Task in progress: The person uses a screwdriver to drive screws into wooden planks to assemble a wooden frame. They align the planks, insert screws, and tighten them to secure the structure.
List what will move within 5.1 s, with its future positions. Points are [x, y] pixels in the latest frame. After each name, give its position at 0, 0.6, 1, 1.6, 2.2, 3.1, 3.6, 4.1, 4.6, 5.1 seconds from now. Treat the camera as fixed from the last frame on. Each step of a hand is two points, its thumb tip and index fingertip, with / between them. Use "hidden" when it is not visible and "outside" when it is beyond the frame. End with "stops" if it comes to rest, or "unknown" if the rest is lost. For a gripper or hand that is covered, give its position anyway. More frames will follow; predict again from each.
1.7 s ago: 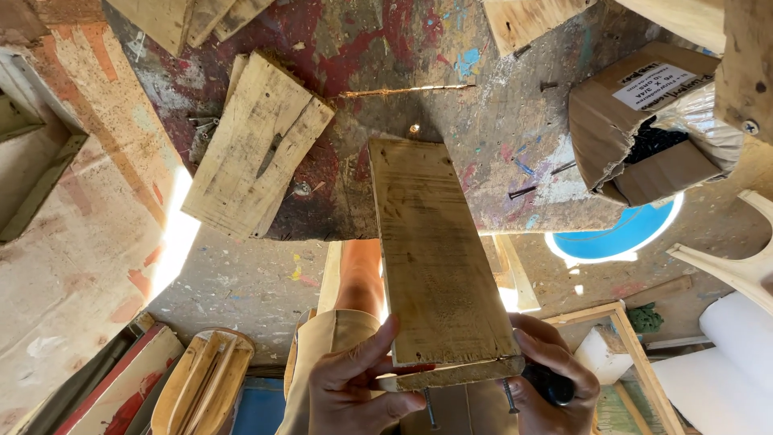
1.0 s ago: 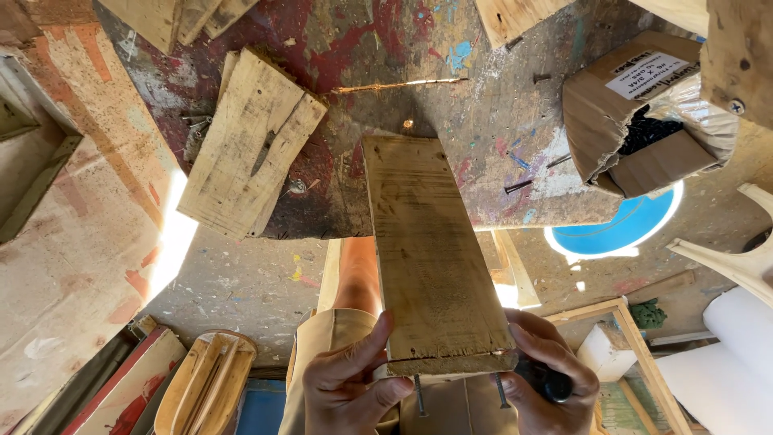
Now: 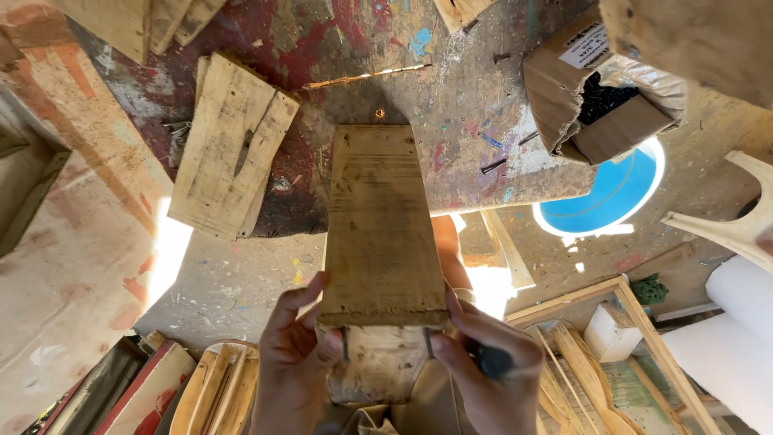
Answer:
short wooden plank: [380, 221] [387, 215] [402, 231] [410, 246] [409, 239] [395, 268] [389, 271] [374, 270] [368, 252] [364, 252]
long weathered wooden plank: [378, 360] [385, 376] [393, 387] [391, 410] [395, 403] [387, 420] [393, 418] [384, 415] [377, 395] [376, 396]
black-handled screwdriver: [489, 359] [509, 341] [512, 351] [520, 354] [519, 344] [507, 323] [518, 333] [518, 353] [503, 337] [495, 322]
dark metal screw: [429, 343] [443, 310] [462, 316] [467, 319] [464, 309] [450, 293] [465, 310] [453, 326] [439, 314] [432, 304]
dark metal screw: [344, 344] [340, 288] [367, 290] [375, 314] [378, 318] [352, 364] [371, 342] [359, 311] hidden hidden
left hand: [335, 339]/[323, 282] [327, 300]/[309, 251] [357, 304]/[335, 255] [370, 325]/[339, 258] [370, 328]/[344, 263] [340, 362]/[356, 299] [366, 351]/[385, 300] [337, 326]/[361, 276] [289, 264]/[341, 247] [331, 289]/[319, 221]
right hand: [434, 339]/[450, 304] [446, 322]/[461, 293] [459, 330]/[475, 296] [460, 335]/[482, 292] [458, 325]/[478, 291] [450, 313]/[466, 282] [459, 330]/[479, 268] [449, 355]/[465, 294] [429, 339]/[452, 294] [426, 327]/[447, 287]

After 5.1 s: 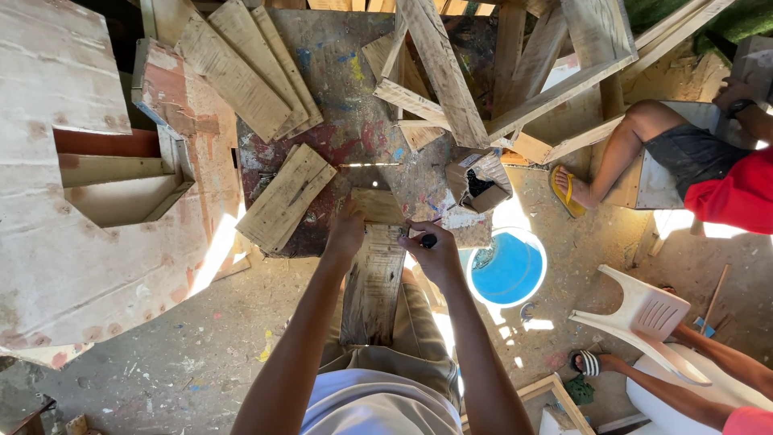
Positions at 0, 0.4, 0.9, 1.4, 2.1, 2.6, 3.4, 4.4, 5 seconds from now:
black-handled screwdriver: [428, 240] [435, 233] [429, 243] [428, 249] [427, 239] [427, 238] [426, 235] [440, 261] [424, 248]
right hand: [399, 240]/[408, 229] [406, 233]/[415, 218] [404, 240]/[412, 228] [404, 241]/[410, 228] [406, 232]/[411, 221] [405, 229]/[411, 216] [405, 227]/[409, 210] [447, 274]/[442, 259] [429, 262]/[431, 256]

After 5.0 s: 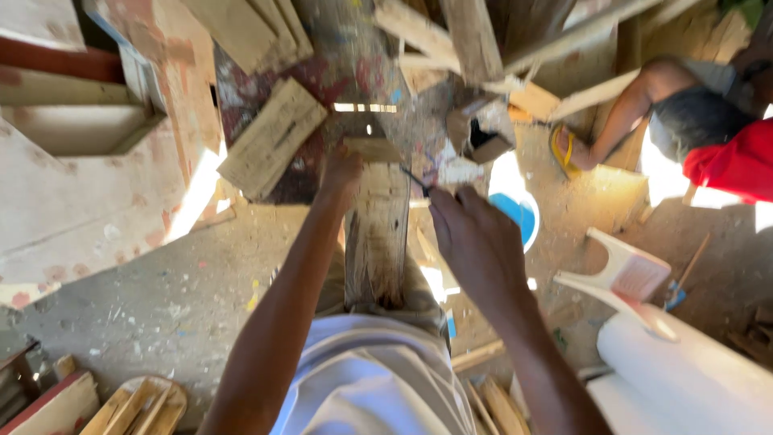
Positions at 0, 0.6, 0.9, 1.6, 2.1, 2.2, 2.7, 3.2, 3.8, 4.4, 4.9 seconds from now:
dark metal screw: [401, 168] [398, 172] [401, 174] [392, 175] stops
right hand: [431, 206]/[433, 200] [445, 212]/[448, 208] [427, 204]/[457, 209] [437, 201]/[461, 198] [453, 225]/[419, 206] [458, 224]/[422, 206] [415, 208]/[449, 208] [424, 217]/[445, 208] [449, 213]/[442, 203] [436, 225]/[439, 213] [443, 229]/[446, 221]

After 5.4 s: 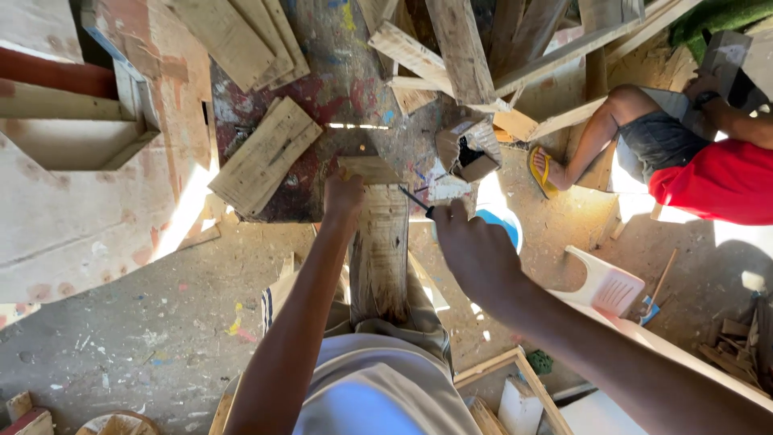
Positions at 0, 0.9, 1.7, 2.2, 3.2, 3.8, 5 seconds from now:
right hand: [459, 236]/[451, 219] [446, 204]/[462, 194] [455, 243]/[449, 218] [426, 212]/[443, 225] [427, 203]/[442, 208] [434, 197]/[443, 200] [428, 213]/[441, 221]

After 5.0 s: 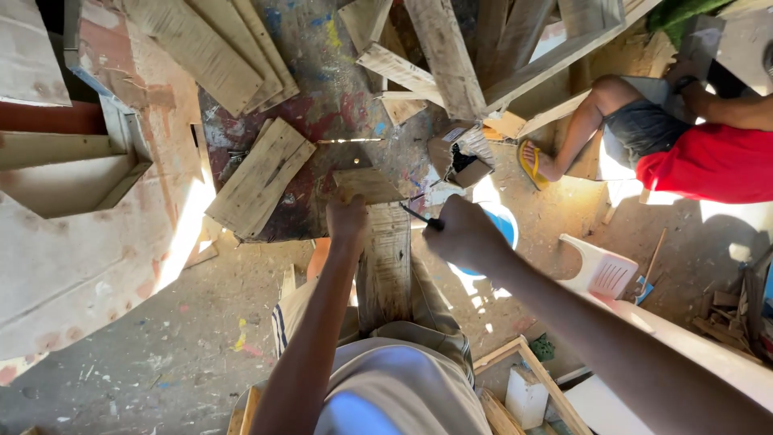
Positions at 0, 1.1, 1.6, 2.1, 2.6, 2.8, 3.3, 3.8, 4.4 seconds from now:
black-handled screwdriver: [435, 224] [432, 232] [431, 232] [433, 232] [432, 229] [431, 229] [432, 227] [426, 231] [423, 236]
right hand: [431, 232]/[444, 237] [424, 239]/[435, 249] [443, 259]/[437, 243] [442, 253]/[453, 235] [430, 244]/[457, 243] [435, 250]/[450, 236] [438, 249]/[454, 229] [454, 258]/[446, 246] [443, 263]/[444, 251]

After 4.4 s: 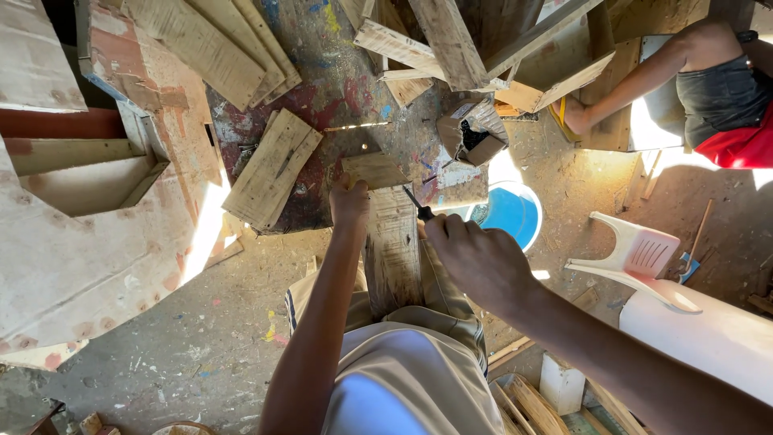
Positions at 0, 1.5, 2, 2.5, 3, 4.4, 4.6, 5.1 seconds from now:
short wooden plank: [373, 170] [373, 172] [372, 170] [376, 168] [377, 139] [393, 154] [385, 159] [387, 167]
long weathered wooden plank: [393, 250] [392, 252] [392, 250] [394, 247] [402, 241] [430, 249] [420, 243] [407, 240]
black-handled screwdriver: [424, 213] [432, 209] [433, 201] [433, 199] [478, 276] [504, 297] [486, 267] [428, 223]
dark metal screw: [403, 188] [403, 190] [402, 188] [404, 182] [419, 221] hidden hidden hidden
left hand: [366, 182]/[346, 173] [366, 179]/[348, 172] [369, 183]/[349, 173] [370, 179]/[350, 170] [363, 195]/[340, 162] [387, 197]/[380, 174] [381, 186]/[380, 179] [377, 169]/[364, 178]
right hand: [446, 239]/[446, 228] [441, 208]/[451, 231] [440, 197]/[451, 211] [430, 202]/[448, 208] [480, 290]/[480, 279] [503, 314]/[501, 290] [486, 283]/[483, 264] [430, 238]/[432, 220]

